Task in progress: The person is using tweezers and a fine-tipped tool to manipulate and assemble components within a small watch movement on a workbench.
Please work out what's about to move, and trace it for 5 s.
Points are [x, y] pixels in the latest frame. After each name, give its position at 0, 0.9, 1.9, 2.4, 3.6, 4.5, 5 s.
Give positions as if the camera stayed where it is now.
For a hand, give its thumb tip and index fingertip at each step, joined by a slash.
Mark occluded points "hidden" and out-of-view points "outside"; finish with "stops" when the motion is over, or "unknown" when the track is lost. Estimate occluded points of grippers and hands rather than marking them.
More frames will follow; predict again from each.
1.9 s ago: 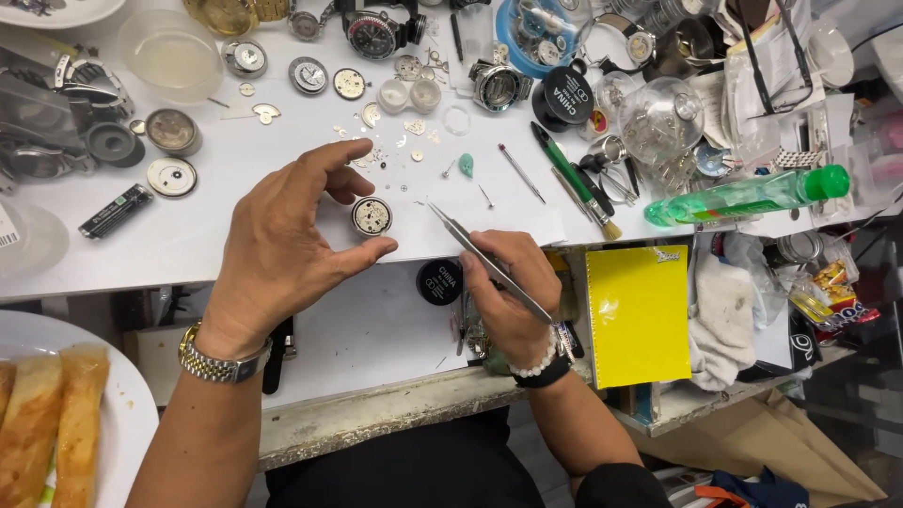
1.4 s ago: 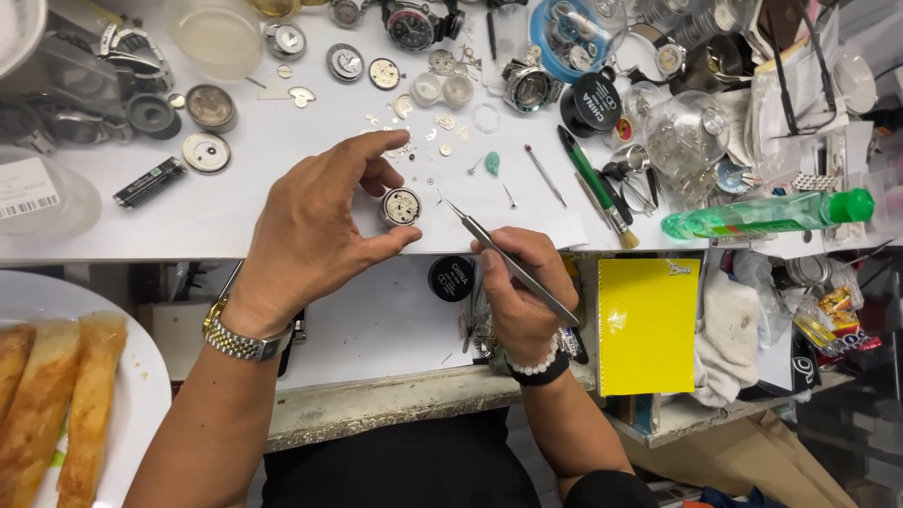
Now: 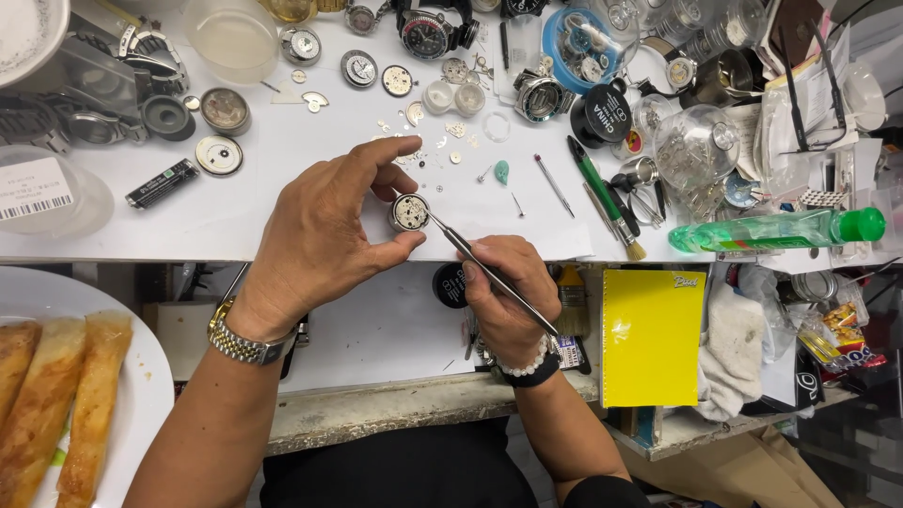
steel tweezers: [494, 277] [503, 276] [532, 267] [517, 248] [510, 247] [525, 238] [609, 151]
left hand: [418, 236]/[411, 146] [417, 237]/[412, 148] [420, 235]/[414, 146] [425, 248]/[416, 147] [426, 242]/[416, 147] [410, 236]/[423, 146] [423, 228]/[412, 128]
right hand: [467, 263]/[475, 250] [468, 263]/[475, 250] [513, 261]/[501, 237] [486, 246]/[476, 232] [481, 248]/[475, 233] [493, 232]/[483, 223] [614, 198]/[613, 170]

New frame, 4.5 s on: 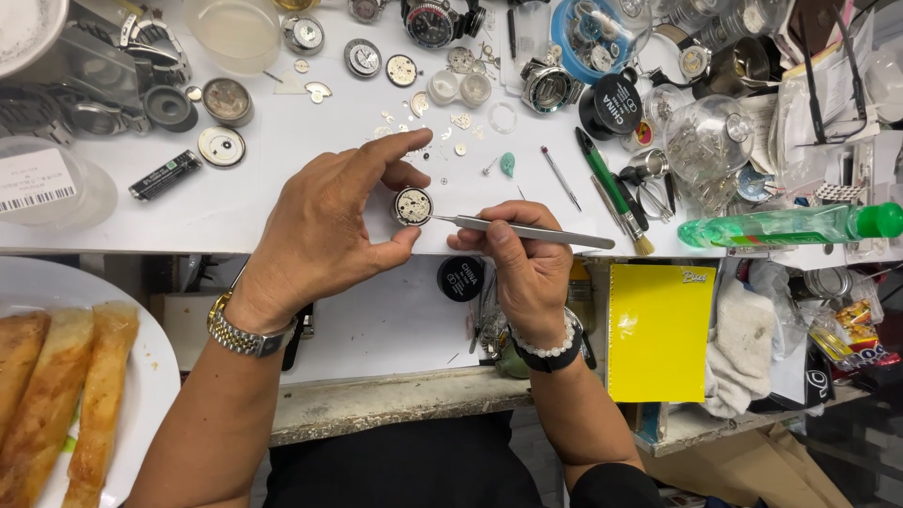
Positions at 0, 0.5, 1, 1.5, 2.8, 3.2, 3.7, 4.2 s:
steel tweezers: [523, 231] [611, 143] [591, 185] stops
small needle-tipped oiler: [521, 193] [521, 193] [521, 193] [529, 195] hidden [472, 84] [444, 217] [435, 222]
left hand: [412, 229]/[425, 138] [425, 221]/[413, 119] [425, 223]/[414, 119] [427, 224]/[415, 119] [417, 225]/[407, 126] [415, 224]/[410, 123] [425, 230]/[415, 126] [430, 229]/[414, 132]
right hand: [496, 225]/[487, 217] [621, 191]/[620, 162] [550, 199]/[562, 189] [529, 204]/[536, 200] [452, 75]/[450, 72] [476, 84]/[476, 83] [446, 224]/[453, 220] [441, 221]/[446, 220]

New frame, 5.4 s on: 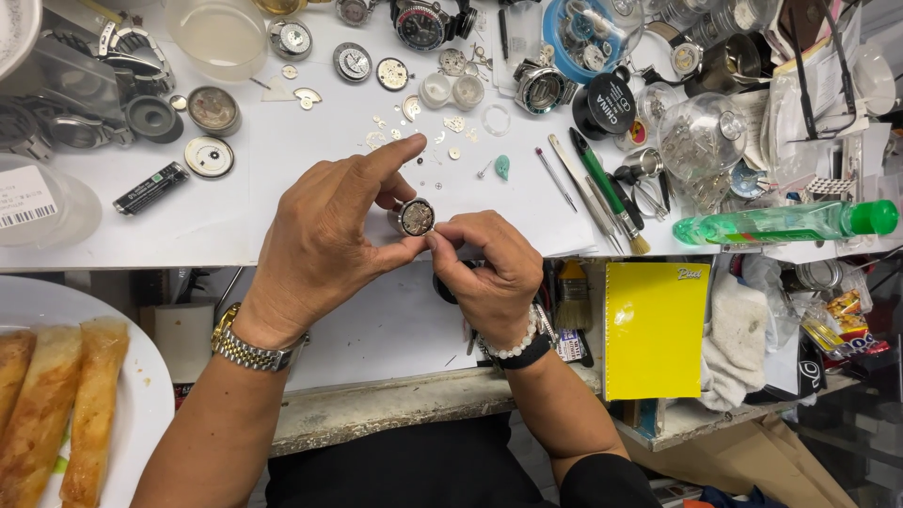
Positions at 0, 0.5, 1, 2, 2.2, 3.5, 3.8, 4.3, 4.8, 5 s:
steel tweezers: [586, 193] [586, 193] [586, 193] [701, 197] [665, 257] [519, 272] [532, 265] [498, 227] [502, 248] [499, 284]
small needle-tipped oiler: [430, 231] [446, 221] [510, 198] stops
left hand: [420, 231]/[417, 144] [425, 238]/[413, 138] [433, 245]/[411, 126] [426, 237]/[417, 137] [428, 239]/[416, 139] [424, 235]/[417, 136] [411, 234]/[408, 133] [357, 184]/[313, 78] [419, 234]/[404, 128] [414, 237]/[407, 133]
right hand: [433, 230]/[437, 234] [449, 230]/[455, 226] [513, 209]/[526, 203] [643, 209]/[669, 180] [594, 227]/[612, 225] [487, 240]/[503, 225] [490, 239]/[505, 213] [471, 206]/[474, 183] [477, 229]/[484, 216] [476, 275]/[484, 264]

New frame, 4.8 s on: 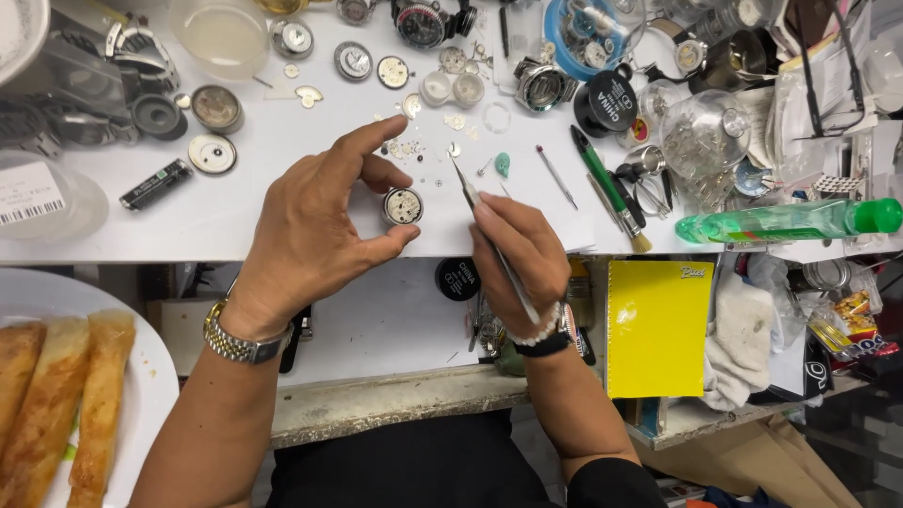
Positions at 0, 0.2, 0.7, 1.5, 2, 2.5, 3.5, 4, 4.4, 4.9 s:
steel tweezers: [495, 241] [495, 279] [484, 282] [483, 282] [489, 274] [479, 279] [489, 273] stops
right hand: [474, 224]/[481, 211] [473, 270]/[480, 258] [461, 272]/[462, 264] [458, 271]/[462, 260] [460, 264]/[466, 244] [456, 269]/[460, 254] [462, 263]/[466, 249] stops

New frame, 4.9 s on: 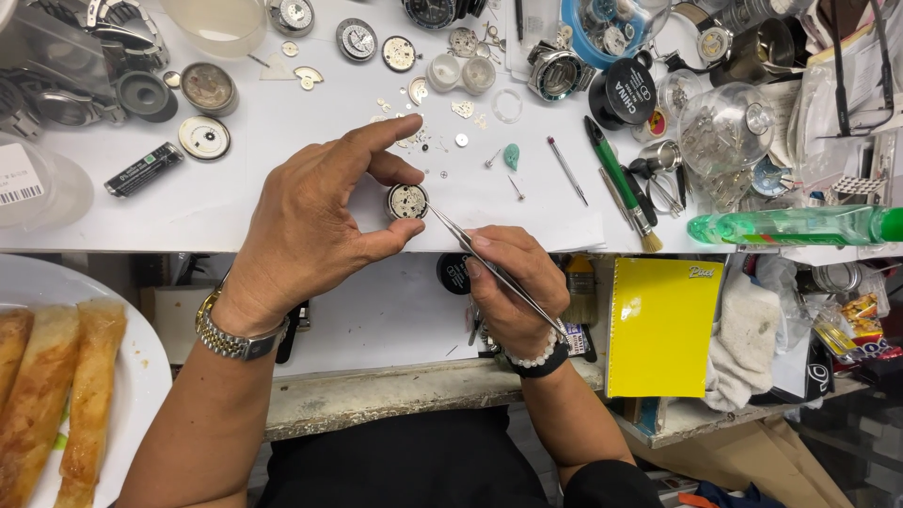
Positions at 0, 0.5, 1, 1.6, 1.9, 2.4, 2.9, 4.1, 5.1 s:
steel tweezers: [498, 272] [498, 273] [497, 273] [488, 277] [488, 277] [531, 256] [510, 260] [494, 263] [499, 261]
right hand: [469, 259]/[476, 245] [466, 260]/[471, 245] [466, 259]/[473, 242] [463, 263]/[465, 248] [462, 263]/[465, 248] [510, 251]/[508, 224] [470, 250]/[472, 230] [458, 252]/[459, 237] [460, 252]/[462, 232]

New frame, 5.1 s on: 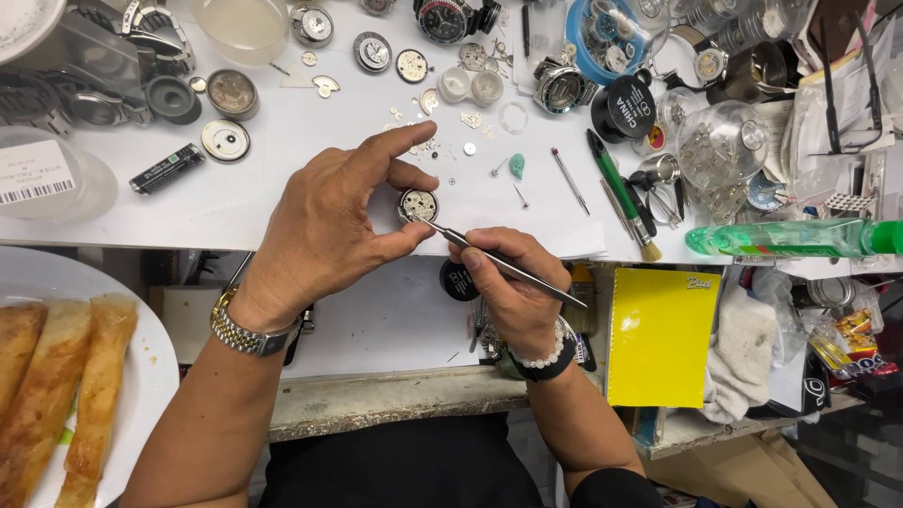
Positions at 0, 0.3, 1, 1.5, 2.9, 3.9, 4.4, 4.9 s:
steel tweezers: [505, 264] [505, 263] [543, 258] [506, 209] [495, 209] [504, 217] [493, 265] [492, 265]
left hand: [427, 231]/[428, 131] [428, 229]/[432, 132] [423, 225]/[428, 114] [427, 221]/[413, 101] [419, 219]/[395, 87] [420, 215]/[405, 99] stops
right hand: [467, 255]/[470, 235] [470, 253]/[473, 237] [516, 238]/[531, 210] [482, 199]/[493, 173] [471, 196]/[478, 180] [480, 201]/[485, 187] [472, 250]/[487, 244] [470, 250]/[485, 244]

